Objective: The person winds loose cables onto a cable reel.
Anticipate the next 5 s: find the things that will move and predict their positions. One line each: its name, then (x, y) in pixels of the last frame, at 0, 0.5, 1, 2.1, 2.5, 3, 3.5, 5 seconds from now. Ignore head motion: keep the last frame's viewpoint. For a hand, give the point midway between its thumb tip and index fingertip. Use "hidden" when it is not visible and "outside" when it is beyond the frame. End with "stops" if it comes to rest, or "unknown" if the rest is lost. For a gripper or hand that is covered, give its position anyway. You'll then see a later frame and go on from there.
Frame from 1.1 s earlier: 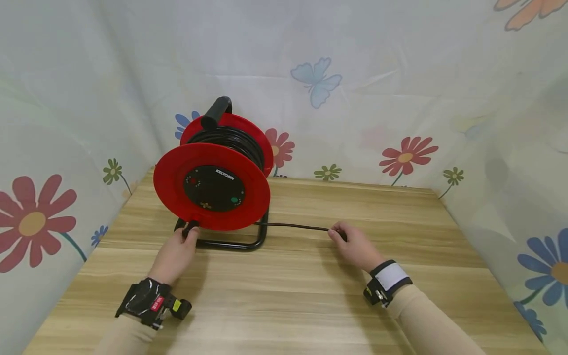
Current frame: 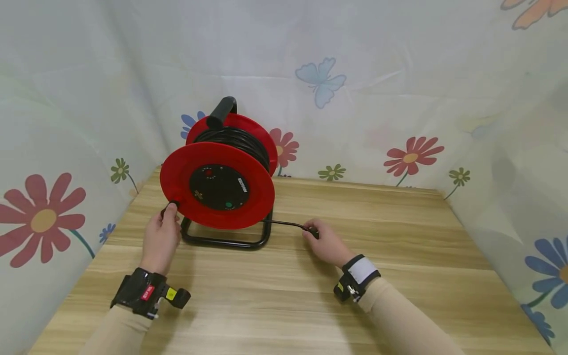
black power cable with plug: (293, 225) (286, 224) (280, 225) (272, 221) (271, 225) hidden hidden hidden
left hand: (184, 211) (178, 197) (182, 180) (195, 167) (204, 167) (205, 168) (210, 166) (235, 169)
right hand: (307, 228) (293, 227) (281, 226) (274, 225) stops

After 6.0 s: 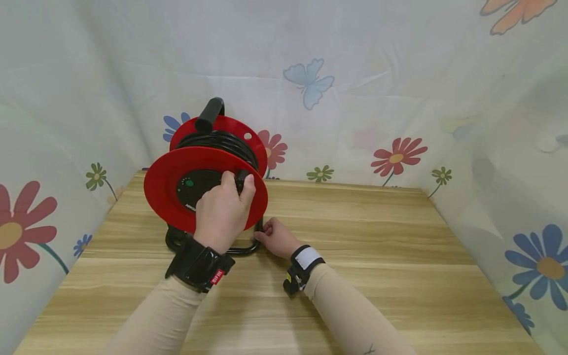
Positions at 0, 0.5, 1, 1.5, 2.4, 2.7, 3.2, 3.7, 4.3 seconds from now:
left hand: (250, 185) (253, 190) (256, 192) (264, 205) (262, 225) (256, 230) (245, 238) (229, 242) (210, 240)

